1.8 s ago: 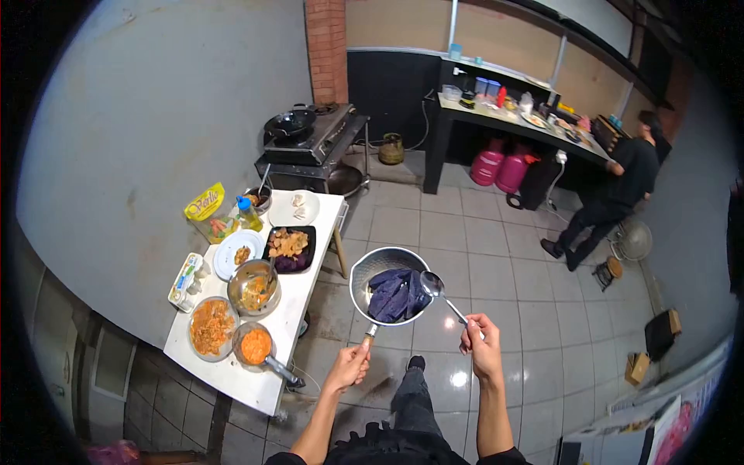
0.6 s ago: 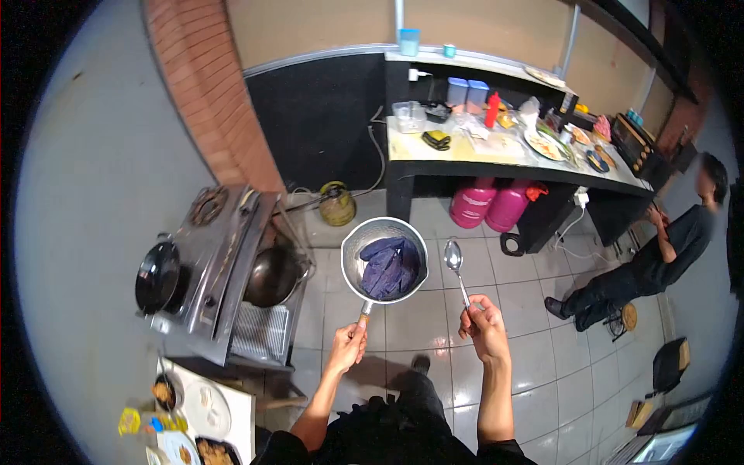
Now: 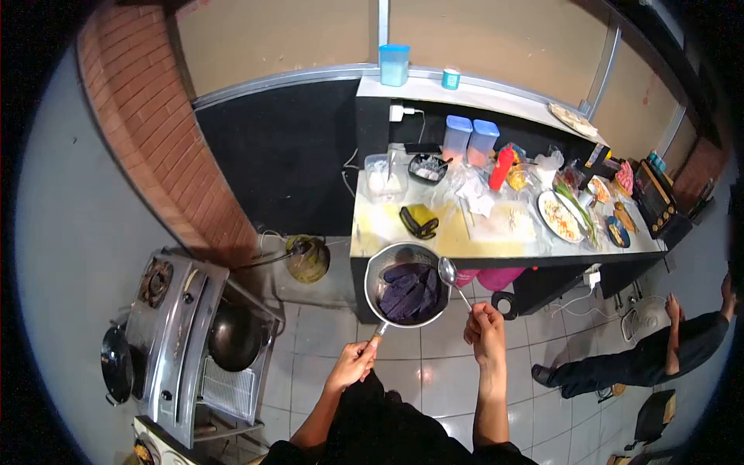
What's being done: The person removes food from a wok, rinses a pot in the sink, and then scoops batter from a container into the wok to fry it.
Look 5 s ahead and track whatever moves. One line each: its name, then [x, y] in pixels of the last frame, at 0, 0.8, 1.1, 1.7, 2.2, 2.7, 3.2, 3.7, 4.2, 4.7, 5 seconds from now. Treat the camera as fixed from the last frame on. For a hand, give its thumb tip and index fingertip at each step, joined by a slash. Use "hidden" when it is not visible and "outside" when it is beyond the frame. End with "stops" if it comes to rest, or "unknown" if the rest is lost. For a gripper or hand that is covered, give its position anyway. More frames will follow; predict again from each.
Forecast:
metal saucepan with purple cloth inside: [407, 285] [461, 225] [454, 229] [442, 228] [447, 215] [447, 214] [446, 216] [447, 215] stops
metal spoon: [457, 287] [498, 204] [486, 196] [487, 200] [484, 217] [476, 214] stops
left hand: [376, 342]/[372, 360] [442, 245]/[436, 262] [454, 257]/[457, 272] [458, 260]/[464, 279] [461, 243]/[467, 260] [467, 240]/[465, 258] [464, 246]/[462, 262] [457, 240]/[449, 246] [495, 235]/[495, 248] [465, 224]/[464, 226] [396, 190]/[382, 195]
right hand: [477, 308]/[474, 313] [515, 217]/[515, 222] [504, 200]/[505, 204] [506, 206]/[506, 207] [505, 226]/[501, 224] [492, 215]/[491, 216] [486, 219]/[486, 223] [497, 218]/[499, 221] [520, 235]/[519, 237] [517, 236]/[516, 235] [519, 204]/[517, 205]

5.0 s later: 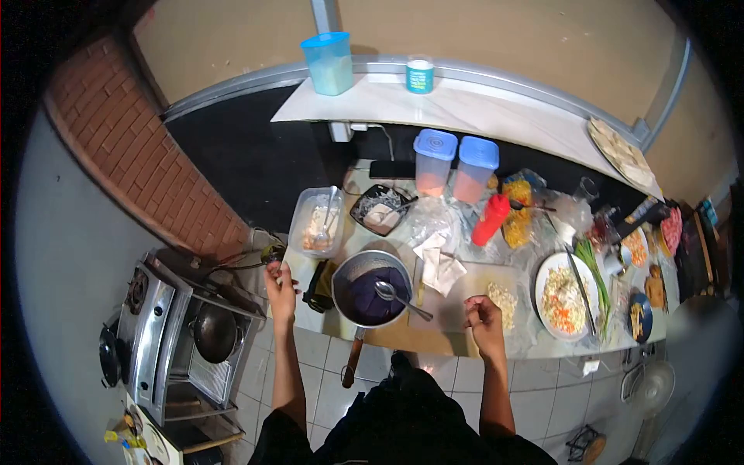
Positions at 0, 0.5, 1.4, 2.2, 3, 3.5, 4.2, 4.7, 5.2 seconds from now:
clear plastic batter container: [317, 222] [317, 222] [266, 282] [189, 389] [123, 383] [111, 382] [107, 375] [105, 372] [104, 367]
long metal batter spoon: [327, 216] [327, 216] [270, 273] [185, 382] [111, 382] [110, 384] [106, 375] [114, 377] [113, 370]
left hand: [285, 265]/[279, 263] [291, 243]/[293, 239] [252, 333]/[251, 318] [179, 416]/[174, 399] [126, 403]/[118, 395] [113, 400]/[106, 391] [107, 392]/[104, 385] [107, 389]/[103, 383] [105, 383]/[100, 378]
right hand: [470, 305]/[467, 305] [457, 263]/[452, 266] [336, 309]/[332, 299] [189, 383]/[191, 368] [105, 371]/[105, 369] [109, 378]/[106, 378] [108, 373]/[103, 370] [116, 372]/[109, 370] [115, 364]/[107, 361]

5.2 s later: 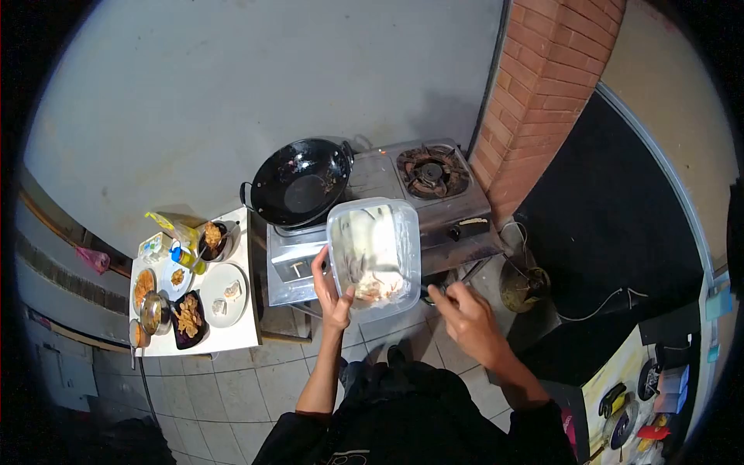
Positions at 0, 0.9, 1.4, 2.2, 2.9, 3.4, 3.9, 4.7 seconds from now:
clear plastic batter container: [373, 258] [376, 257] [360, 262] [360, 266] [360, 270] [349, 273] [350, 264] [340, 267]
long metal batter spoon: [395, 285] [401, 295] [384, 287] [379, 281] [380, 270] [362, 302] [371, 289] [358, 289]
left hand: [354, 289]/[323, 248] [363, 288]/[326, 248] [336, 290]/[319, 252] [333, 296]/[318, 258] [338, 296]/[311, 256] [328, 306]/[306, 265] [344, 302]/[301, 262] [320, 299]/[294, 261]
right hand: [450, 312]/[434, 289] [438, 326]/[430, 312] [431, 316]/[416, 298] [428, 312]/[410, 293] [424, 306]/[416, 291] [412, 317]/[393, 305] [413, 324]/[397, 302] [403, 315]/[383, 298]

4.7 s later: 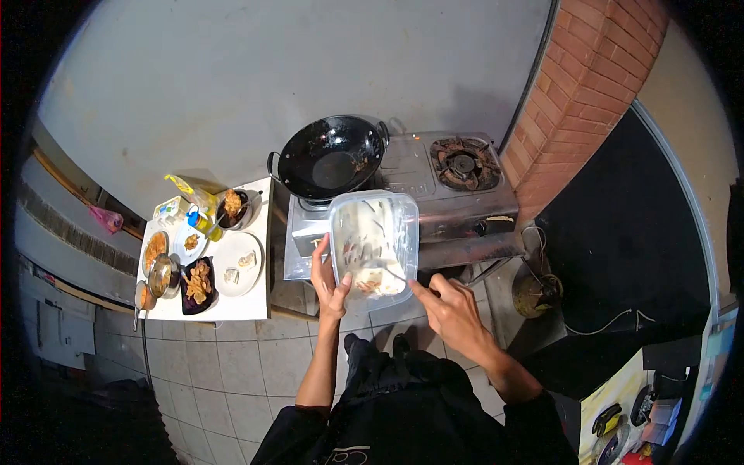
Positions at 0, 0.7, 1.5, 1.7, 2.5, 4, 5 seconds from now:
clear plastic batter container: [373, 248] [377, 251] [380, 245] [373, 245] [292, 303] [297, 336] [300, 346]
long metal batter spoon: [389, 271] [379, 291] [393, 273] [391, 275] [319, 326] [311, 356] [315, 366]
left hand: [351, 277]/[326, 236] [347, 277]/[331, 232] [357, 273]/[332, 227] [350, 273]/[325, 229] [279, 332]/[259, 308] [288, 354]/[273, 332] [290, 365]/[275, 341]
right hand: [430, 301]/[414, 282] [422, 314]/[401, 298] [438, 307]/[425, 287] [430, 295]/[425, 283] [345, 329]/[350, 317] [337, 249]/[339, 247] [338, 245]/[341, 244]

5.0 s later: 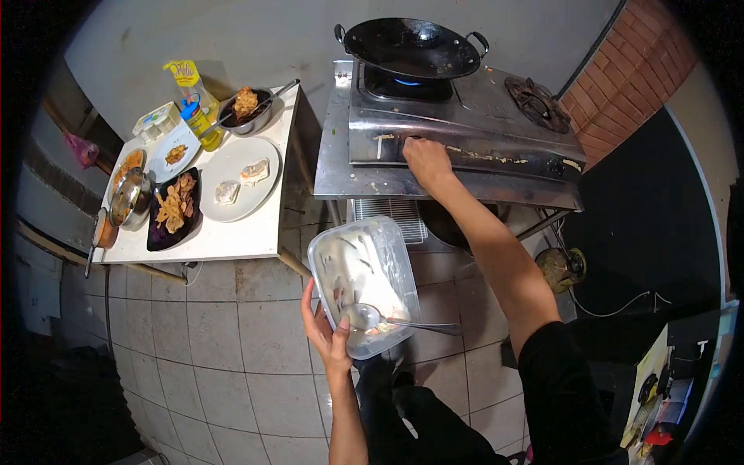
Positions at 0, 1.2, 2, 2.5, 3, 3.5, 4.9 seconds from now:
clear plastic batter container: [364, 285] [367, 274] [357, 224] [417, 34] [418, 3] outside [417, 3]
long metal batter spoon: [391, 321] [394, 312] [393, 280] [434, 129] outside outside [447, 36]
left hand: [349, 319]/[311, 280] [353, 308]/[314, 267] [319, 261]/[283, 213] [364, 27]/[327, 17] outside outside [409, 4]/outside
right hand: [412, 151]/[415, 152] [414, 150]/[416, 151] [446, 234]/[462, 255] [511, 170]/[518, 173] [536, 15]/outside [487, 19]/outside [486, 44]/[473, 50]

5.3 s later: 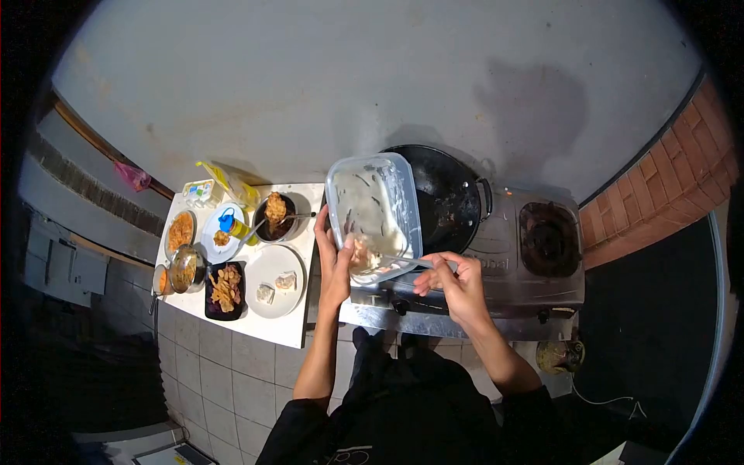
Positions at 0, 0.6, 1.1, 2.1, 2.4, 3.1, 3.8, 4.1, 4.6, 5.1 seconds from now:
clear plastic batter container: [373, 217] [367, 203] [390, 188] [384, 172] [379, 171] [403, 172] [430, 178] [444, 176] [462, 176] [467, 180]
long metal batter spoon: [398, 258] [404, 223] [437, 214] [468, 210] [466, 202] [456, 195] [450, 205] [456, 213] [477, 211] [478, 208]
left hand: [351, 240]/[325, 207] [338, 218]/[320, 192] [369, 197]/[348, 173] [368, 180]/[342, 155] [364, 180]/[339, 156] [387, 182]/[364, 152] [407, 191]/[391, 151] [419, 190]/[406, 146] [437, 198]/[428, 152] [444, 207]/[438, 160]
right hand: [436, 256]/[422, 259] [452, 222]/[438, 226] [492, 219]/[477, 221] [484, 204]/[485, 212] [476, 204]/[479, 209] [490, 219]/[484, 211] [478, 225]/[471, 211] [483, 235]/[475, 220] [498, 239]/[494, 221] [494, 238]/[492, 221]

